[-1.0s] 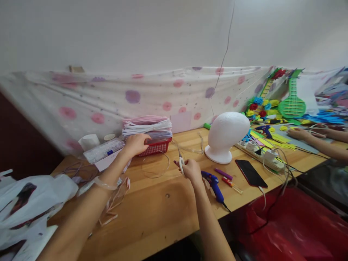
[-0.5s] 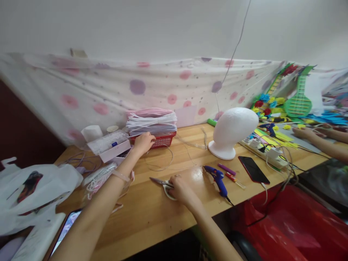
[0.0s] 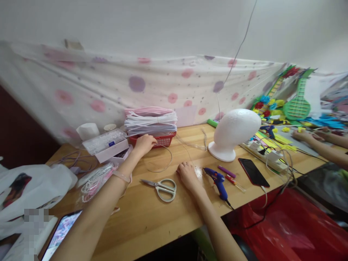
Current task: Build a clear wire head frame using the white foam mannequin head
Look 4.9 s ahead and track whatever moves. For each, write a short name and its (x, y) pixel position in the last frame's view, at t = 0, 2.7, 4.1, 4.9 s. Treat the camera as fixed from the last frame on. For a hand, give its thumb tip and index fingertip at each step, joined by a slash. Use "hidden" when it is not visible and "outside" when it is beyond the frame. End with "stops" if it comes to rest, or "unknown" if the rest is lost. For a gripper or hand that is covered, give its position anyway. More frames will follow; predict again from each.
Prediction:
clear wire ring: (158, 158) (157, 164) (165, 200) (164, 204)
left hand: (156, 145)/(156, 141) (150, 152)/(152, 153) (166, 172)/(165, 177) (155, 144)/(160, 148)
right hand: (176, 170)/(178, 170) (142, 246)/(138, 254) (187, 174)/(184, 166) (181, 146)/(178, 139)

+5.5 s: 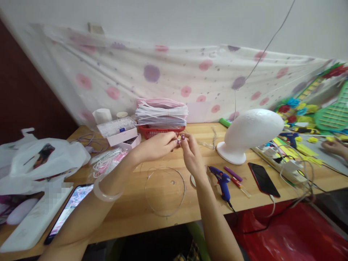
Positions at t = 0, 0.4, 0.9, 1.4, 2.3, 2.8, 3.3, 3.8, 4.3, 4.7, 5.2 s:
thin white wire strand: (179, 141) (174, 146) (179, 154) (182, 162) (175, 171) (180, 172) (173, 174) (167, 178) (164, 178) (163, 178) (167, 179)
left hand: (176, 140)/(174, 147) (173, 144)/(170, 149) (181, 151)/(175, 161) (185, 162)/(174, 163) (182, 168)/(165, 178) (179, 170)/(164, 181) (166, 175)/(157, 187) (161, 180)/(150, 193) (158, 181)/(155, 192) (158, 184)/(150, 195) (170, 182)/(163, 198)
right hand: (184, 136)/(180, 136) (180, 144)/(178, 137) (188, 153)/(183, 143) (192, 158)/(184, 147) (185, 167)/(178, 159) (183, 160)/(178, 150) (176, 164)/(175, 153) (171, 166)/(169, 156) (166, 165)/(166, 158) (163, 166)/(163, 160) (160, 166)/(160, 158)

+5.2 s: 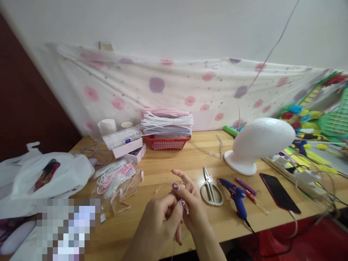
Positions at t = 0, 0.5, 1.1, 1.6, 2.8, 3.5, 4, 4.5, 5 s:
thin white wire strand: (181, 199) (184, 199) (191, 197) (198, 197) (158, 174) (137, 166) (179, 193) (188, 172) (190, 173)
left hand: (185, 203)/(178, 222) (190, 202)/(180, 222) (193, 202)/(184, 220) (200, 208)/(190, 226) (139, 198)/(128, 228) (113, 205)/(97, 236) (178, 195)/(162, 213) (176, 173)/(165, 187) (166, 180)/(161, 192)
right hand: (174, 185)/(171, 173) (182, 182)/(181, 166) (190, 178)/(189, 165) (198, 174)/(198, 164) (190, 178)/(185, 180) (183, 175)/(183, 175) (190, 172)/(195, 206) (211, 164)/(211, 186) (218, 166)/(221, 188)

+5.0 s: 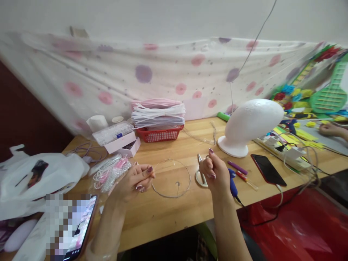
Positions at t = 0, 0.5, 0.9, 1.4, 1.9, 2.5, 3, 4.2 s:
thin white wire strand: (179, 159) (182, 161) (184, 159) (177, 151) (171, 173) (176, 199) (177, 184) (177, 184)
left hand: (155, 168)/(153, 179) (154, 169)/(155, 177) (158, 175)/(159, 181) (141, 160)/(139, 170) (145, 173)/(147, 175) (169, 191)/(169, 198) (177, 185)/(171, 195) (170, 183)/(169, 196)
right hand: (207, 150)/(210, 170) (208, 149)/(210, 168) (211, 146)/(212, 163) (215, 155)/(221, 170) (204, 196)/(191, 194) (191, 207)/(188, 206) (187, 188)/(188, 190) (190, 187)/(194, 195)

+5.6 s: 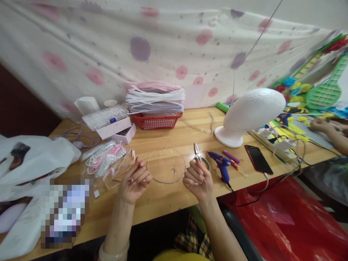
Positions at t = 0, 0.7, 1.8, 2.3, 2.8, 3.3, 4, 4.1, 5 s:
thin white wire strand: (167, 157) (174, 167) (172, 181) (168, 181) (170, 181) (171, 190) (176, 192) (176, 189) (173, 144)
left hand: (142, 160)/(141, 168) (158, 167)/(159, 177) (161, 176)/(156, 188) (148, 174)/(141, 186) (152, 174)/(149, 185) (170, 189)/(169, 197) (169, 189)/(165, 198) (169, 187)/(166, 196) (168, 142)/(166, 149)
right hand: (197, 161)/(202, 175) (191, 172)/(200, 187) (187, 186)/(193, 188) (191, 187)/(195, 189) (190, 183)/(199, 186) (174, 196)/(172, 203) (191, 191)/(180, 199) (191, 189)/(183, 198) (182, 143)/(176, 148)

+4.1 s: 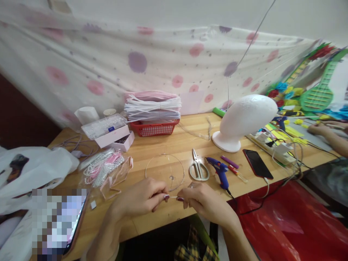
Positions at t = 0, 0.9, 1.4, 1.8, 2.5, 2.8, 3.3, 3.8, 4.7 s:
thin white wire strand: (173, 197) (169, 151) (158, 139) (155, 143) (153, 139) (159, 140) (157, 135) (158, 137) (161, 129)
left hand: (166, 196)/(163, 205) (163, 150)/(162, 156) (153, 137)/(152, 144) (149, 140)/(146, 147) (144, 139)/(142, 145) (154, 140)/(156, 145) (151, 139)/(159, 143) (155, 135)/(159, 140) (156, 129)/(156, 133)
right hand: (188, 197)/(181, 207) (177, 150)/(172, 155) (166, 139)/(164, 143) (161, 141)/(161, 148) (165, 138)/(164, 142) (165, 138)/(160, 141) (164, 138)/(161, 142) (163, 135)/(160, 140) (166, 127)/(166, 131)

